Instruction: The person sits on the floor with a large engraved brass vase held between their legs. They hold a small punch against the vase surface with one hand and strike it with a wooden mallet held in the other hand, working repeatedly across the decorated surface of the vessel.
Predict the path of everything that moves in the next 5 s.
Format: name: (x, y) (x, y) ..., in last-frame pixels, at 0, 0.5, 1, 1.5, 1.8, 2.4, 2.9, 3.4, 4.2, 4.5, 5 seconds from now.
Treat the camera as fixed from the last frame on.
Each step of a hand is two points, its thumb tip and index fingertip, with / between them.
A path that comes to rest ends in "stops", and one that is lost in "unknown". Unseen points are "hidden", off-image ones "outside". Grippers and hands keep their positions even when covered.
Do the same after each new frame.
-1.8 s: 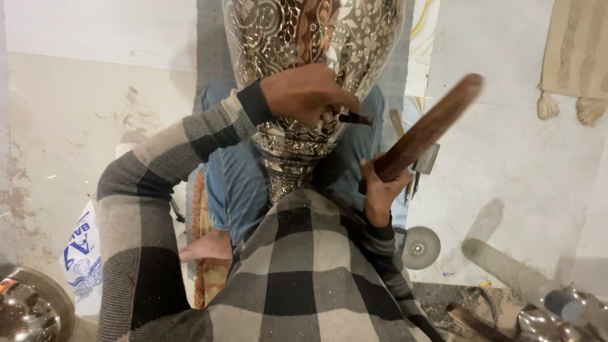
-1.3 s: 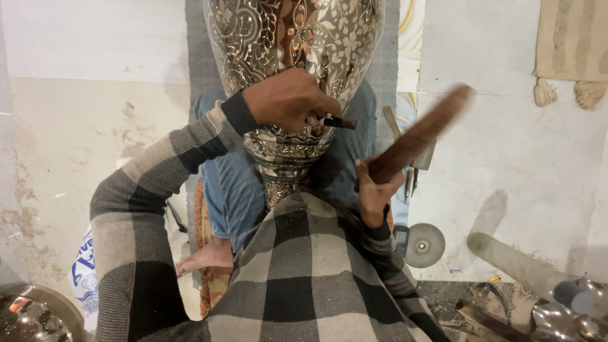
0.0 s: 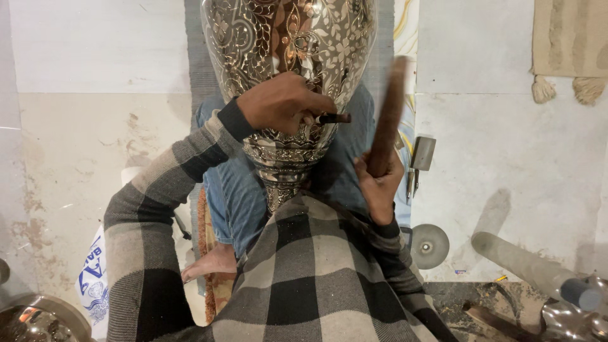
wooden mallet stick: (389, 117) (361, 114) (408, 124) (367, 118) (402, 135) (366, 117) (367, 151) (357, 128) (258, 136) (257, 133) (268, 124)
small dark metal punch: (331, 119) (329, 121) (331, 122) (333, 125) (334, 127) (334, 122) (262, 80) (271, 119) hidden hidden hidden
left hand: (303, 112)/(334, 110) (304, 116)/(335, 112) (302, 118)/(334, 115) (302, 114)/(335, 117) (301, 114)/(335, 117) (307, 120)/(335, 116) (278, 99)/(268, 72) (286, 121)/(284, 112) (286, 131)/(273, 122) (283, 129)/(267, 117) (273, 141)/(269, 123)
right hand: (358, 161)/(368, 159) (355, 162)/(365, 159) (358, 161)/(365, 161) (356, 163)/(363, 161) (358, 160)/(364, 159) (360, 162)/(369, 162) (336, 177)/(351, 170) (343, 176)/(360, 158) (330, 130)/(334, 117) (323, 131)/(329, 120) (312, 121)/(326, 111)

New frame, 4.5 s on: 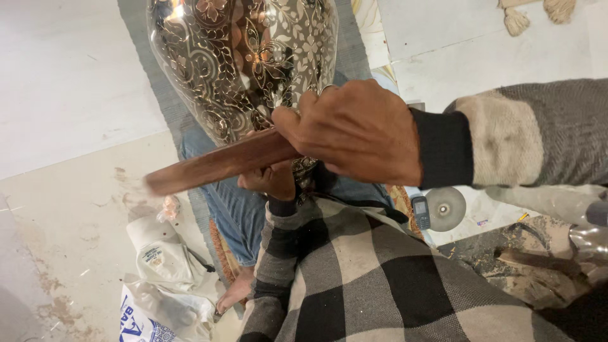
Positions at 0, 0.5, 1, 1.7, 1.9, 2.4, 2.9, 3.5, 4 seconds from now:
wooden mallet stick: (249, 154) (257, 141) (220, 138) (221, 118) (243, 127) (230, 125) (247, 121) (231, 118) (251, 118)
left hand: (271, 138)/(253, 131) (265, 152)/(256, 136) (258, 152)/(242, 134) (252, 135)/(234, 118) (255, 135)/(244, 118) (250, 138)/(244, 119) (254, 135)/(248, 121) stops
right hand: (313, 131)/(317, 119) (300, 124)/(310, 110) (299, 124)/(296, 102) (322, 140)/(300, 112) (336, 149)/(309, 123) (340, 122)/(316, 99) (325, 125)/(292, 91) (342, 124)/(313, 87) (349, 129)/(312, 84)

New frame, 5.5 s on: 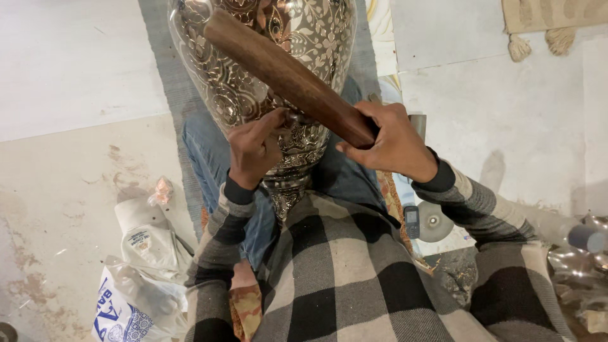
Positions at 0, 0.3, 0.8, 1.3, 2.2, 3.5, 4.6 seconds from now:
wooden mallet stick: (296, 82) (308, 70) (297, 90) (308, 101) (351, 60) (290, 77) (304, 85)
small dark metal punch: (291, 118) (295, 110) (293, 120) (292, 120) (299, 109) (291, 107) (296, 109)
right hand: (342, 149)/(345, 120) (365, 140)/(370, 116) (367, 139)/(368, 112) (371, 145)/(370, 118) (366, 134)/(374, 118) (366, 125)/(366, 101) (374, 127)/(370, 98)

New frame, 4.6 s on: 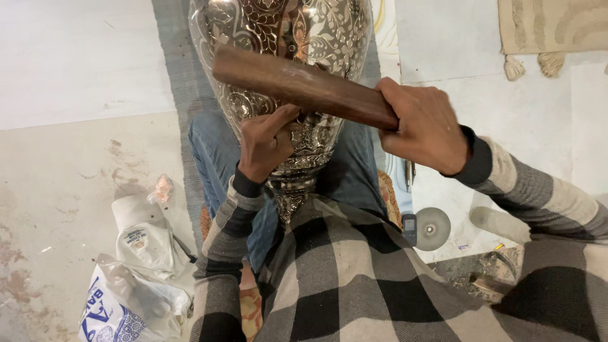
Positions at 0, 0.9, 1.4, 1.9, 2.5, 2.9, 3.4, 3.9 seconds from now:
wooden mallet stick: (313, 90) (330, 82) (308, 73) (313, 66) (295, 90) (298, 91) (287, 73) (297, 73)
small dark metal punch: (303, 113) (306, 104) (299, 102) (285, 107) (287, 114) (290, 114) (291, 107) (293, 104)
left hand: (277, 124)/(295, 104) (281, 113)/(297, 100) (281, 113)/(292, 93) (278, 108)/(276, 96) (274, 115)/(282, 101) (276, 112)/(283, 101) (279, 115)/(284, 96) (279, 109)/(284, 92)
right hand: (380, 134)/(378, 106) (390, 131)/(391, 106) (382, 119)/(386, 94) (372, 127)/(369, 103) (375, 112)/(362, 75) (374, 112)/(358, 66) (384, 116)/(375, 84) (377, 116)/(374, 84)

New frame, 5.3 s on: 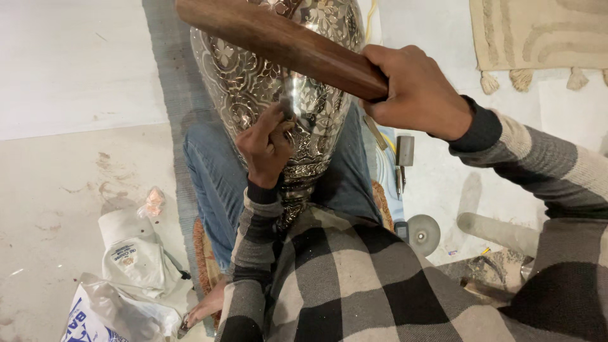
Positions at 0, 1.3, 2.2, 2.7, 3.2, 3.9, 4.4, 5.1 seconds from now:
wooden mallet stick: (295, 49) (297, 66) (316, 46) (299, 56) (348, 35) (300, 72) (311, 77) (319, 79)
small dark metal punch: (287, 108) (294, 106) (287, 105) (292, 99) (289, 104) (296, 101) stops
left hand: (275, 112)/(281, 100) (279, 112)/(288, 95) (279, 107)/(285, 95) (283, 109)/(286, 93) (279, 103)/(288, 89) (281, 106)/(287, 86) (280, 106)/(291, 93) (279, 107)/(292, 91)
right hand: (366, 104)/(363, 72) (378, 121)/(380, 92) (384, 113)/(390, 88) (378, 110)/(381, 83) (364, 103)/(377, 82) (375, 111)/(374, 82) (383, 112)/(385, 87) (387, 116)/(389, 93)

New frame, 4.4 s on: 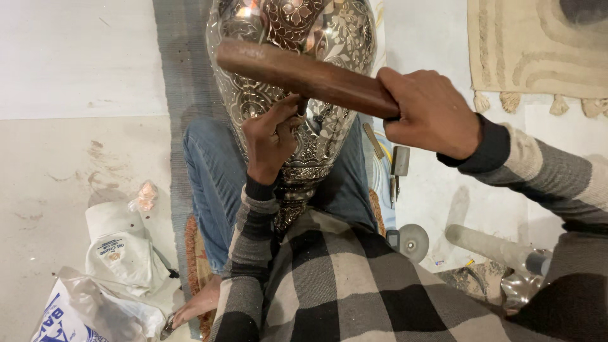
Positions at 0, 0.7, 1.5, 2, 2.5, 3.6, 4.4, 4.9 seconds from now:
wooden mallet stick: (318, 82) (325, 85) (358, 38) (347, 37) (399, 102) (279, 135) (293, 137) (281, 139)
small dark metal punch: (302, 106) (303, 105) (302, 95) (302, 96) (261, 119) hidden hidden hidden
left hand: (283, 108)/(296, 96) (282, 109)/(297, 94) (290, 104)/(295, 93) (288, 107)/(294, 92) (278, 129)/(259, 107) (268, 152)/(266, 144) (258, 155)/(256, 138) (261, 147)/(248, 141)
right hand: (385, 121)/(389, 97) (389, 125)/(393, 103) (379, 104)/(382, 74) (386, 104)/(390, 80) (359, 152)/(369, 146) (347, 151)/(340, 123) (298, 126)/(328, 129) (291, 119)/(320, 122)

